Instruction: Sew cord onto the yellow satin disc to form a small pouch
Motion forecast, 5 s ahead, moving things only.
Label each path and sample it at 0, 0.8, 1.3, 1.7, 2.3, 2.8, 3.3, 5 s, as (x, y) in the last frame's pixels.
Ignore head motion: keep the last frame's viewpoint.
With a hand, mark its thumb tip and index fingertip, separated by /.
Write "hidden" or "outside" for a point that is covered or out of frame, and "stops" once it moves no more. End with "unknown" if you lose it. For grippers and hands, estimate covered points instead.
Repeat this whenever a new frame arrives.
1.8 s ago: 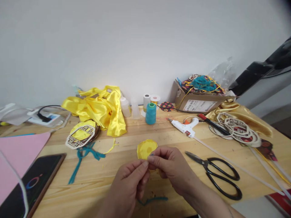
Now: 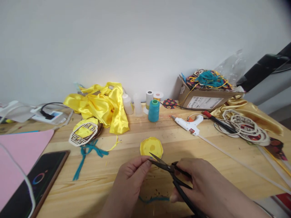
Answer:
teal cord: (143, 200) (144, 201) (140, 195) (143, 200) (147, 204) (149, 204) (140, 196) (126, 186)
black scissors: (179, 176) (179, 178) (221, 176) (227, 173) stops
left hand: (153, 160)/(160, 158) (154, 160)/(159, 158) (128, 145)/(147, 150) (134, 147)/(151, 147) (145, 156)/(159, 156) (161, 168)/(165, 178) (144, 160)/(146, 164) (129, 150)/(131, 151)
right hand: (171, 191)/(183, 188) (175, 194)/(184, 196) (223, 179)/(226, 181) (182, 165)/(177, 158) (157, 165)/(158, 170) (158, 164)/(159, 171) (176, 146)/(178, 156) unknown

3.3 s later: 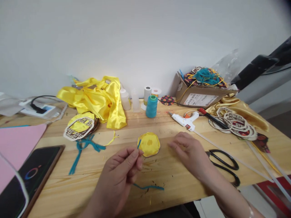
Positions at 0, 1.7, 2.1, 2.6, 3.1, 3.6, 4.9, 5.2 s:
teal cord: (137, 186) (124, 177) (142, 178) (147, 177) (148, 176) (138, 175) (148, 173) (141, 176)
black scissors: (218, 162) (218, 162) (218, 162) (218, 162) (218, 162) (218, 162) (218, 162) (213, 157)
left hand: (142, 152)/(143, 156) (127, 143)/(129, 144) (151, 145)/(153, 155) (153, 152)/(155, 159) (151, 153)/(153, 161) (145, 144)/(149, 146) (157, 152)/(157, 151) (152, 150)/(151, 149)

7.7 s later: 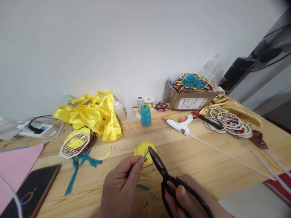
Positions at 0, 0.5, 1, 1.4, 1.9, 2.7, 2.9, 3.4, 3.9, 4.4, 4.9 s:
teal cord: (139, 186) (133, 191) (138, 194) (136, 193) (136, 194) (133, 193) (132, 193) (136, 192) (137, 191) (137, 191) (142, 188)
black scissors: (173, 186) (213, 160) (211, 157) (211, 157) (211, 157) (208, 156) (200, 181) (177, 187) (176, 180) (217, 159) (217, 159)
left hand: (145, 160)/(147, 158) (139, 152)/(141, 154) (145, 154)/(147, 156) (144, 156)/(147, 159) (146, 160)/(150, 161) (143, 156)/(145, 157) (141, 156)/(143, 155) (145, 158)/(147, 158) (148, 162)/(149, 160) (148, 159)/(150, 160) (151, 163)/(157, 166)
right hand: (176, 186)/(180, 216) (212, 162)/(215, 161) (157, 166)/(149, 154) (153, 158)/(153, 163) (156, 152)/(153, 157) (218, 163)/(211, 153) (193, 186)/(188, 182) (184, 189)/(174, 206) (171, 186)/(175, 198) (217, 161)/(216, 159) (151, 167)/(149, 155)

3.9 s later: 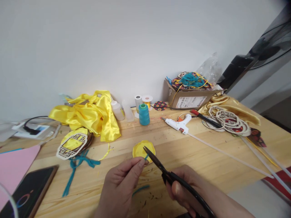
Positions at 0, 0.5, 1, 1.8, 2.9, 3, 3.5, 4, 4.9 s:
teal cord: (135, 192) (135, 192) (140, 189) (150, 146) (151, 178) (151, 178) (147, 172) (144, 175) (129, 167)
black scissors: (174, 180) (216, 158) stops
left hand: (146, 162)/(148, 161) (146, 159)/(148, 160) (149, 163)/(155, 166) (136, 159)/(140, 147) (150, 156)/(152, 162) (148, 153)/(151, 157) (145, 145)/(146, 146) (145, 145)/(147, 147) (134, 134)/(136, 139)
right hand: (170, 187)/(173, 198) (216, 160)/(215, 157) (149, 168)/(147, 155) (166, 129)/(169, 130) (164, 214)/(171, 214) (163, 214)/(167, 216) (158, 207)/(165, 208) (156, 206)/(164, 211) (140, 118)/(135, 121)

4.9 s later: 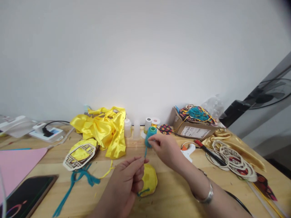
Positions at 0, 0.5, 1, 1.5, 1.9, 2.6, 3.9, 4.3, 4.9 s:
teal cord: (140, 193) (134, 204) outside (152, 196) (149, 194) (147, 191) (143, 190) (137, 197) (155, 202)
black scissors: (234, 199) (234, 199) (234, 199) (234, 199) (234, 199) outside outside outside (229, 216)
left hand: (148, 157)/(148, 162) (144, 158)/(146, 164) (139, 185)/(142, 193) (152, 197)/(151, 217) (150, 197)/(151, 207) (148, 192)/(148, 204) (143, 191)/(146, 200) (130, 176)/(146, 188) (138, 183)/(153, 188)
right hand: (152, 141)/(147, 143) (165, 93)/(162, 94) (189, 161)/(177, 154) (160, 198)/(156, 199) (185, 171)/(182, 167) outside outside unknown

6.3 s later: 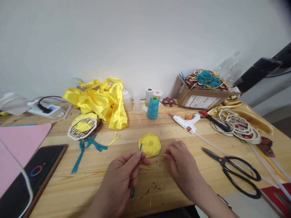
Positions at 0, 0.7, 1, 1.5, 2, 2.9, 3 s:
teal cord: (140, 148) (151, 150) (151, 150) (158, 156) (167, 157) (150, 171) (149, 171)
left hand: (144, 152)/(149, 161) (151, 155)/(159, 160) (151, 153)/(159, 159) (159, 160)/(164, 171) (156, 158)/(164, 164) (153, 157)/(157, 163) (152, 155)/(155, 159)
right hand: (167, 152)/(166, 159) (161, 169)/(157, 176) (160, 169)/(156, 173) (156, 161)/(155, 160) (188, 142)/(187, 151) (155, 214)/outside outside

